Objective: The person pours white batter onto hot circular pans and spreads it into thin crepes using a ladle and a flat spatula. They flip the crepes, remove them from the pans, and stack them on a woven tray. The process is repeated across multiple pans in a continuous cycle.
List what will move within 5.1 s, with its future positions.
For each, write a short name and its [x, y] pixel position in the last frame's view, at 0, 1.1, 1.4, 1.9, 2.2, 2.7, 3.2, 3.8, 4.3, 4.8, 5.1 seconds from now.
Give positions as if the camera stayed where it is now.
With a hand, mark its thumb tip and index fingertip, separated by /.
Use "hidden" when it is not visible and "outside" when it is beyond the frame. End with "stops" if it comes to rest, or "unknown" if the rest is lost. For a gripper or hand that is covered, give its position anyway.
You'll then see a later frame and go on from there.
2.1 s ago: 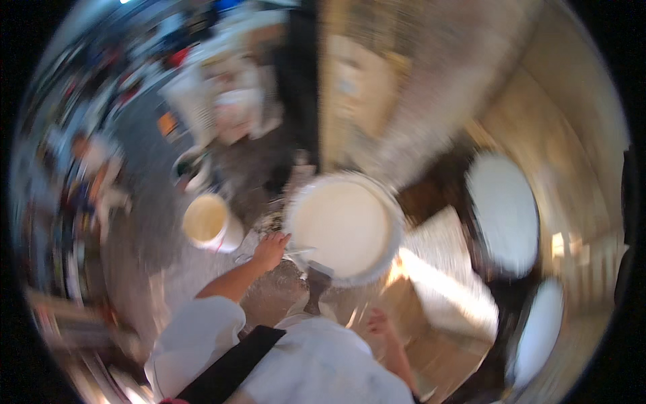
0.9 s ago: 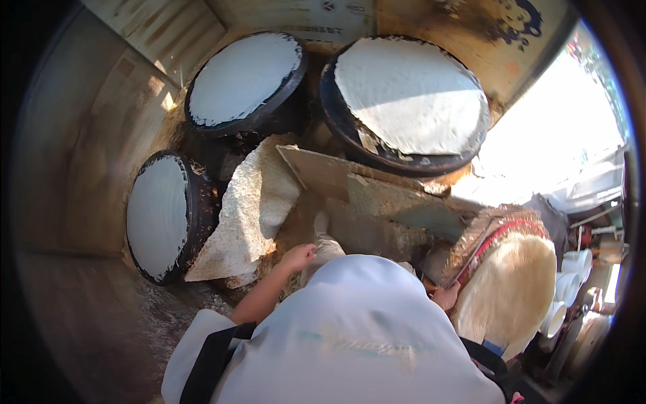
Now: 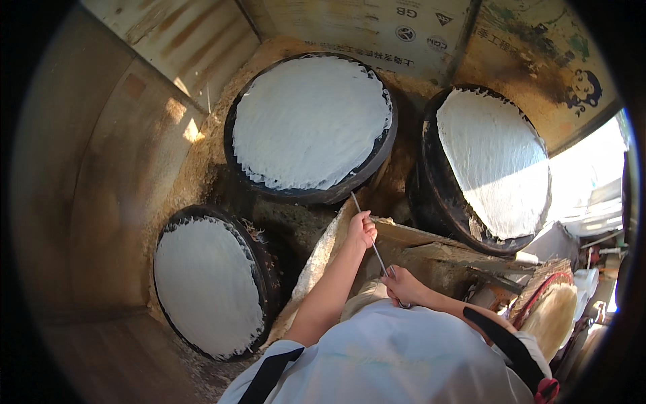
thin metal rod: [376, 248] [525, 291] [531, 302] [533, 296] stops
blue scraper: [528, 374] [528, 374] [528, 374] [528, 374] [518, 374] [540, 362] [513, 261] [498, 248] [485, 252] [533, 255] [502, 210]
large thin cooked crepe: [495, 162] [495, 162] [495, 162] [495, 162] [495, 162] [495, 162] [495, 162] [495, 162] [497, 155] [501, 155] [504, 151]
left hand: [367, 210]/[358, 222] [420, 259]/[421, 259] [404, 269]/[403, 271] [433, 277]/[432, 278] [416, 286]/[414, 287] [421, 297]/[419, 294] [373, 289]/[372, 290] [419, 244]/[420, 231] [507, 202]/[509, 202] [516, 206]/[519, 204] [521, 199]/[526, 198]
right hand: [383, 280]/[389, 282] [496, 313]/[511, 305] [503, 326]/[516, 315] [516, 345]/[525, 344] [517, 366]/[516, 383] [535, 365]/[533, 362] [511, 270]/[508, 255] [496, 260]/[497, 247] [484, 264]/[482, 250] [529, 258]/[537, 253] [492, 217]/[503, 215]

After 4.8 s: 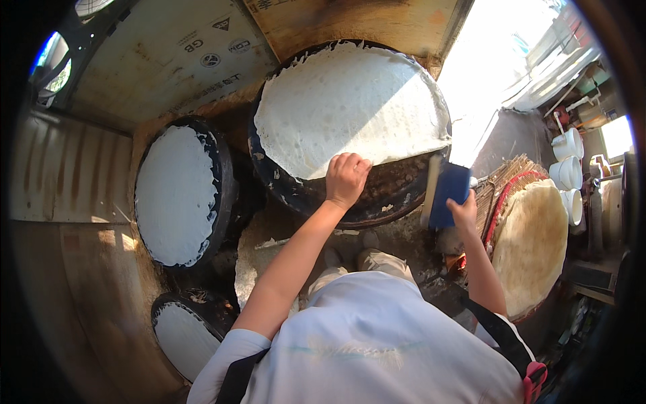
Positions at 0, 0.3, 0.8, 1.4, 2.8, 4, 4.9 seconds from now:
blue scraper: [446, 193] [373, 170] [349, 200] [448, 150] [287, 159] [360, 262] [555, 304]
large thin cooked crepe: [350, 108] [349, 104] [345, 97] [344, 96] [345, 59] [371, 195] [538, 256]
left hand: [369, 168]/[368, 165] [366, 158]/[367, 157] [356, 144]/[357, 144] [351, 140]/[352, 138] [318, 46]/[314, 45] [315, 235]/[313, 226] [498, 242]/[495, 243]
right hand: [446, 197]/[456, 184] [370, 180]/[389, 167] [351, 188]/[356, 177] [458, 155]/[459, 144] [277, 175]/[275, 168] [382, 273]/[371, 256] [553, 311]/[553, 306]

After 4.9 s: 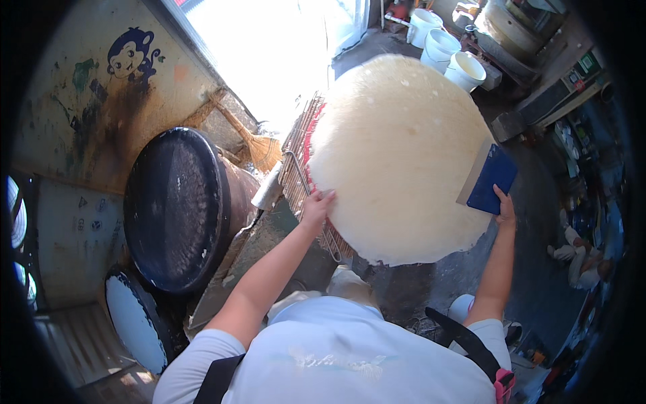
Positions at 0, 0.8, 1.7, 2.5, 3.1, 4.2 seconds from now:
flat metal spatula: hidden hidden hidden hidden [380, 376] [342, 392]
blue scraper: [489, 178] [203, 247] [117, 216] [357, 185] hidden hidden
large thin cooked crepe: [400, 160] [370, 137] stops
left hand: [331, 194]/[331, 196] [307, 246]/[303, 241] [249, 331]/[251, 329] [274, 326]/[275, 324] [381, 399]/outside [412, 388]/[413, 386]
right hand: [495, 186]/[495, 179] [246, 234]/[230, 238] [131, 204]/[129, 201] [358, 164]/[360, 162] [279, 256]/[277, 247] [320, 381]/[315, 390]

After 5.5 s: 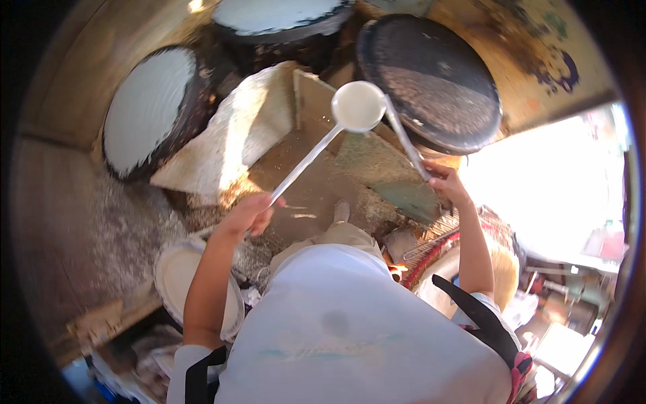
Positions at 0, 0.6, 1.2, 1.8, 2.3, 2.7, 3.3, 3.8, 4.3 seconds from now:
long-handled metal ladle: [323, 143] [455, 69] [417, 42] hidden hidden hidden hidden hidden hidden
flat metal spatula: [406, 139] [478, 149] [434, 133] [415, 114] [428, 117] [490, 129] [486, 119] [440, 79] [404, 89]
left hand: [273, 199]/[281, 208] [402, 101]/[400, 95] [384, 61]/[384, 70] [206, 234]/[212, 242] [238, 240]/[240, 249] [243, 231]/[244, 239] [248, 219]/[251, 225] [260, 208]/[263, 213] [258, 205]/[264, 208]
right hand: [428, 184]/[426, 165] [464, 168]/[473, 167] [442, 160]/[445, 152] [434, 153]/[438, 141] [438, 144]/[439, 137] [484, 146]/[485, 146] [483, 138]/[490, 138] [452, 113]/[455, 109] [421, 113]/[423, 106]

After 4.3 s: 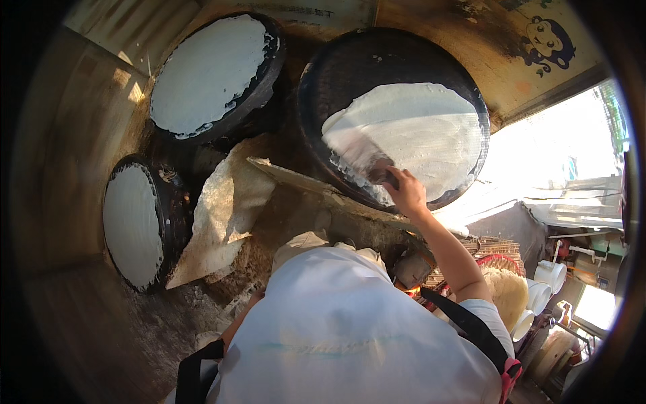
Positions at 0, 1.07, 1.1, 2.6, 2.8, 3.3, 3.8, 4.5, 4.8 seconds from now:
flat metal spatula: [363, 157] [469, 109] [460, 104] [390, 89] [355, 106] [388, 82] [452, 75] [443, 65] [350, 94]
left hand: [262, 287]/[268, 287] [262, 274]/[263, 269] [264, 274]/[265, 269] [265, 276]/[266, 272] [262, 270]/[263, 266] [265, 277]/[267, 273] [265, 273]/[267, 270] [267, 274]/[269, 272] [255, 269]/[259, 269]
right hand: [391, 176]/[391, 166] [462, 130]/[462, 127] [459, 128]/[457, 125] [408, 118]/[408, 115] [386, 131]/[388, 121] [407, 108]/[409, 106] [455, 88]/[460, 89] [446, 77]/[449, 77] [384, 104]/[382, 95]

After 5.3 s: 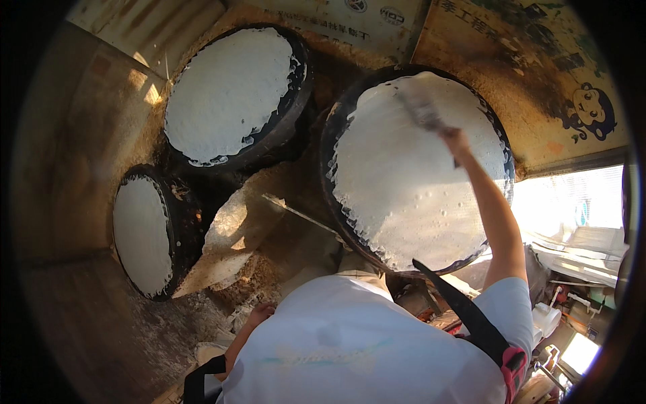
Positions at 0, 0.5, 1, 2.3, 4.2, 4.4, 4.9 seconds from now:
flat metal spatula: [424, 113] [479, 102] [289, 217] [436, 270] hidden hidden hidden
left hand: [268, 305]/[271, 301] [281, 314]/[283, 310] [294, 352]/[295, 348] [273, 368]/[276, 370] [262, 388]/[257, 384] [254, 367]/[250, 360] [262, 323]/[262, 312]
right hand: [438, 134]/[439, 132] [480, 118]/[486, 116] [335, 221]/[315, 201] [454, 290]/[455, 298] [353, 343]/[359, 337] [394, 341]/[409, 335] [398, 348]/[417, 342]

